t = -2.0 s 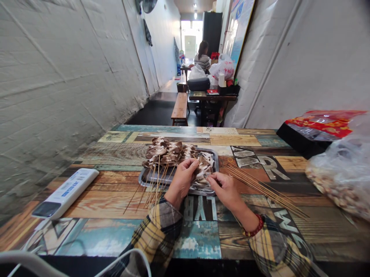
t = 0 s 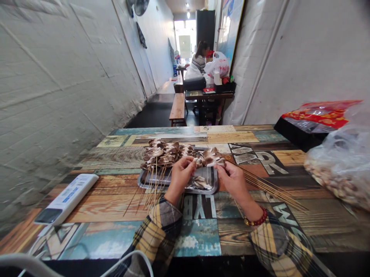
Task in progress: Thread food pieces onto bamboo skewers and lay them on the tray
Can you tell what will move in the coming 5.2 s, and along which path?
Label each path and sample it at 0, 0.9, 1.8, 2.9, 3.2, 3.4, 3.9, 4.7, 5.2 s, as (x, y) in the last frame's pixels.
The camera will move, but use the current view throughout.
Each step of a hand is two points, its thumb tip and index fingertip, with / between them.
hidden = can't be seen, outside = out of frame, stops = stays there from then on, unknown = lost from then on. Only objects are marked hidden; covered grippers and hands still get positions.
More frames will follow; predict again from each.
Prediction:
bamboo skewer with mushroom slices: (215, 160) (204, 172) (203, 170) (203, 170) (202, 169) (202, 169) (203, 168) (202, 172) (212, 160)
oyster mushroom slice: (198, 161) (187, 154) (189, 160) (192, 156) (192, 156) (193, 157) (195, 158) (197, 163) (209, 152)
left hand: (198, 161)/(196, 162) (189, 158)/(188, 156) (189, 157)/(188, 158) (191, 159)/(190, 158) (193, 161)/(191, 159) (193, 161)/(191, 161) (193, 160)/(196, 159) (198, 164)/(194, 169) (199, 167)/(202, 167)
right hand: (217, 166)/(216, 173) (209, 177)/(216, 186) (208, 177)/(216, 187) (208, 177)/(215, 187) (208, 177)/(213, 186) (208, 177)/(213, 186) (207, 177)/(209, 184) (206, 179)/(210, 186) (214, 168)/(215, 174)

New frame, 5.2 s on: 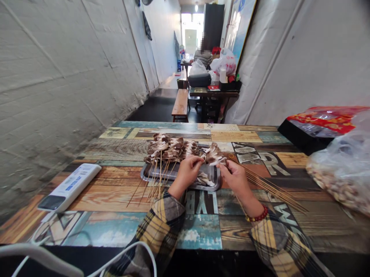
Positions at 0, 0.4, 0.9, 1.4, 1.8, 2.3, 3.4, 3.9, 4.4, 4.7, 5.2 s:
bamboo skewer with mushroom slices: (216, 157) (213, 157) (210, 163) (206, 166) (206, 165) (206, 165) (206, 167) (210, 162) (217, 156) (215, 156) (211, 161)
oyster mushroom slice: (202, 178) (204, 176) (195, 158) (192, 154) (192, 151) (193, 151) (198, 157) (204, 154) (214, 148) (213, 148) hidden
oyster mushroom slice: hidden hidden hidden hidden hidden hidden hidden (203, 181) (208, 181) (209, 179) (194, 157)
left hand: (203, 163)/(205, 163) (204, 176)/(206, 177) (198, 155)/(196, 157) (193, 155)/(190, 148) (193, 154)/(188, 149) (195, 156)/(191, 147) (198, 158)/(197, 161) (197, 155)/(198, 155) (206, 181)/(211, 180) (209, 180)/(212, 181) (197, 155)/(194, 155)
right hand: (218, 165)/(218, 171) (217, 166)/(217, 172) (214, 170)/(217, 178) (211, 175)/(217, 183) (211, 174)/(217, 183) (211, 174)/(216, 183) (210, 175)/(213, 183) (213, 170)/(215, 177) (220, 163)/(219, 169) (219, 164)/(218, 171) (217, 168)/(215, 174)

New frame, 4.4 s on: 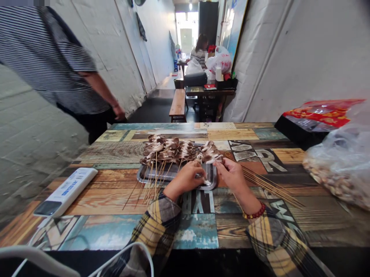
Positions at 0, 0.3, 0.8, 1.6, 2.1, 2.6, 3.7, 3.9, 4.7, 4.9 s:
bamboo skewer with mushroom slices: (212, 155) (211, 155) (207, 160) (201, 165) stops
oyster mushroom slice: (205, 181) (206, 178) (189, 157) (185, 152) (184, 154) (186, 155) stops
left hand: (203, 180)/(207, 180) (205, 179)/(208, 180) (191, 155)/(189, 155) (187, 153)/(183, 149) (186, 154)/(181, 153) (184, 151)/(185, 152) (186, 153)/(182, 149) stops
right hand: (215, 162)/(215, 168) (214, 163)/(214, 170) (212, 167)/(211, 174) (207, 174)/(214, 182) (207, 175)/(213, 183) (207, 173)/(214, 182) (207, 173)/(212, 181) stops

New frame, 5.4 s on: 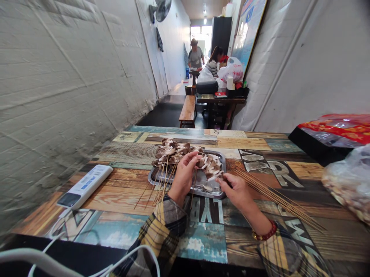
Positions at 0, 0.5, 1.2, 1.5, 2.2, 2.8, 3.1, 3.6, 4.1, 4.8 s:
bamboo skewer with mushroom slices: (213, 171) (212, 172) (213, 172) (212, 171) (213, 170) (211, 174) (211, 174) (214, 169) (220, 165) (234, 157)
oyster mushroom slice: (201, 158) (203, 162) (207, 162) (204, 161) (204, 162) (204, 162) (205, 163) (208, 161) (212, 157) (231, 149)
left hand: (199, 158)/(198, 153) (204, 161)/(204, 164) (211, 165)/(209, 163) (212, 166)/(205, 156) (215, 168)/(212, 161) (203, 160)/(197, 154) (206, 162)/(200, 155) (206, 161)/(203, 157) (203, 159)/(202, 157) (207, 166)/(210, 165)
right hand: (218, 180)/(218, 186) (217, 181)/(219, 189) (217, 180)/(216, 186) (216, 179)/(217, 186) (216, 179)/(218, 187) (215, 182)/(215, 188) (215, 182)/(216, 189) (219, 178)/(221, 186) (224, 174)/(223, 179) (235, 165)/(232, 169)

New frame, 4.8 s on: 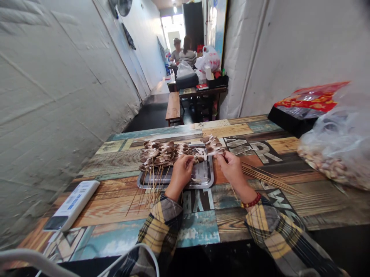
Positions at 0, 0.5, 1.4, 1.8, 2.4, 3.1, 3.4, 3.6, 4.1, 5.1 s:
bamboo skewer with mushroom slices: (215, 148) (213, 148) (211, 151) (209, 155) (206, 157) (204, 156) (200, 163) (199, 165) (197, 167) (197, 167)
oyster mushroom slice: (198, 158) (197, 154) (191, 156) (191, 155) (188, 156) (187, 158) (184, 155) stops
left hand: (192, 161)/(196, 159) (197, 157)/(200, 157) (190, 157)/(191, 157) (189, 159)/(187, 160) (187, 157)/(191, 159) (186, 158)/(185, 157) (181, 156)/(180, 153) (180, 156)/(178, 153) (179, 156)/(179, 155) (180, 157)/(180, 156)
right hand: (217, 154)/(216, 159) (216, 155)/(215, 162) (214, 158)/(211, 163) (211, 161)/(209, 166) (208, 163)/(208, 168) (208, 163)/(207, 168) (205, 167)/(206, 173) (204, 170)/(207, 177) (203, 175)/(207, 181) (203, 175)/(209, 182)

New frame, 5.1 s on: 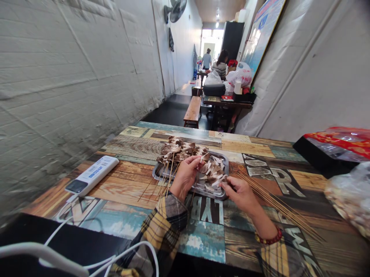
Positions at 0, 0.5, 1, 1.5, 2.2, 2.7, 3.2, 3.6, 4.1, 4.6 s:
bamboo skewer with mushroom slices: (215, 174) (215, 173) (215, 173) (215, 173) (214, 173) (215, 173) (215, 173) (214, 172) (214, 176) (231, 163)
oyster mushroom slice: (204, 157) (204, 158) (205, 160) (204, 159) (203, 158) (204, 159) (208, 162) (209, 162) (210, 165) (228, 154)
left hand: (203, 158)/(202, 158) (203, 159)/(203, 159) (203, 159)/(202, 158) (203, 160)/(201, 158) (203, 160)/(201, 158) (204, 160)/(202, 159) (208, 161)/(206, 163) (209, 161)/(208, 161) (210, 162)/(207, 167) (209, 160)/(209, 158)
right hand: (221, 184)/(224, 193) (221, 184)/(224, 193) (221, 184)/(223, 192) (221, 184)/(224, 193) (221, 184)/(224, 192) (221, 184)/(223, 192) (220, 183)/(221, 190) (219, 183)/(218, 190) (218, 184)/(221, 194) (233, 172)/(230, 177)

